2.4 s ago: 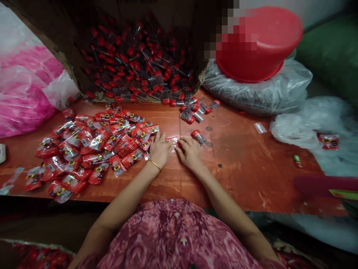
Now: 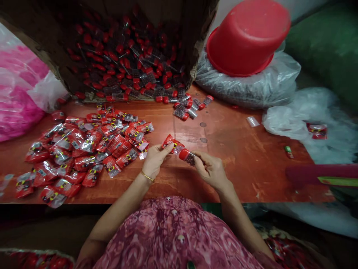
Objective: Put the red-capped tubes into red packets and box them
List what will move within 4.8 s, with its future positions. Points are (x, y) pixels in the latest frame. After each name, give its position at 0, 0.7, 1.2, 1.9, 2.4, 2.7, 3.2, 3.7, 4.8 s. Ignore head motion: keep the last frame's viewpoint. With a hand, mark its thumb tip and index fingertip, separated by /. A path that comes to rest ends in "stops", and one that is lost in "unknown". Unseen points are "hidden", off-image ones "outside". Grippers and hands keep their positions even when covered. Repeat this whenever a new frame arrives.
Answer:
red printed packet: (172, 144) (170, 148) (170, 147) (169, 144) (168, 146) (168, 142) (164, 141) (168, 136) (175, 145)
red-capped clear tube: (187, 157) (184, 157) (182, 154) (179, 155) (180, 155) (177, 152) (176, 151) (178, 145) hidden
left hand: (176, 143)/(174, 147) (181, 154)/(177, 150) (184, 157)/(180, 153) (177, 143)/(175, 149) (181, 150)/(177, 150) (177, 148)/(175, 149) (177, 145)/(177, 154) (181, 146)/(180, 147) (175, 151)/(175, 141)
right hand: (195, 158)/(187, 156) (189, 156)/(182, 156) (187, 152)/(180, 152) (186, 155)/(179, 155) (187, 153)/(180, 153) (184, 153)/(179, 149) (182, 154)/(178, 153) (180, 152)/(175, 148) (179, 147)/(177, 148)

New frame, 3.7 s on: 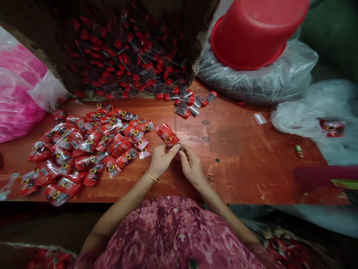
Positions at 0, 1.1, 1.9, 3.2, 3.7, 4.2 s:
red printed packet: (168, 136) (175, 145) (173, 149) (172, 152) (153, 165) (126, 185)
open cardboard box of red packets: (40, 256) (40, 256) (40, 256) (40, 256) outside outside
left hand: (181, 147)/(181, 147) (176, 151)/(175, 140) (174, 152)/(175, 144) (164, 165)/(164, 153) outside outside
right hand: (180, 153)/(175, 148) (180, 147)/(177, 148) (179, 149)/(176, 149) (172, 153)/(172, 150) unknown

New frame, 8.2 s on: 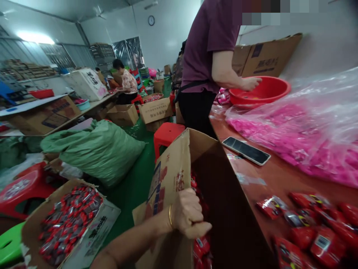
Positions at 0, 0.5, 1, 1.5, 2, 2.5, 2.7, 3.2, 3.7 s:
open cardboard box of red packets: (199, 202) (218, 213) (218, 215) (217, 216) (216, 216) (211, 219) (211, 217) (217, 217) (217, 220)
pile of filled red packets: (313, 232) (313, 232) outside outside outside (348, 250) (345, 245) (342, 241) (308, 231)
left hand: (206, 220)/(187, 217) (226, 219)/(212, 223) unknown

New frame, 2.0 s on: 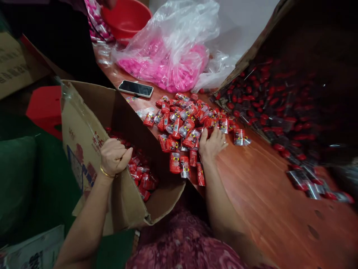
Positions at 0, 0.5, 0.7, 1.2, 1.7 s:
pile of filled red packets: (189, 133) (182, 123) (182, 122) (183, 121) (173, 126)
right hand: (205, 130)/(213, 126) (174, 132)/(169, 128) (157, 136)/(151, 134) (227, 120)/(232, 115) (185, 131)/(192, 123)

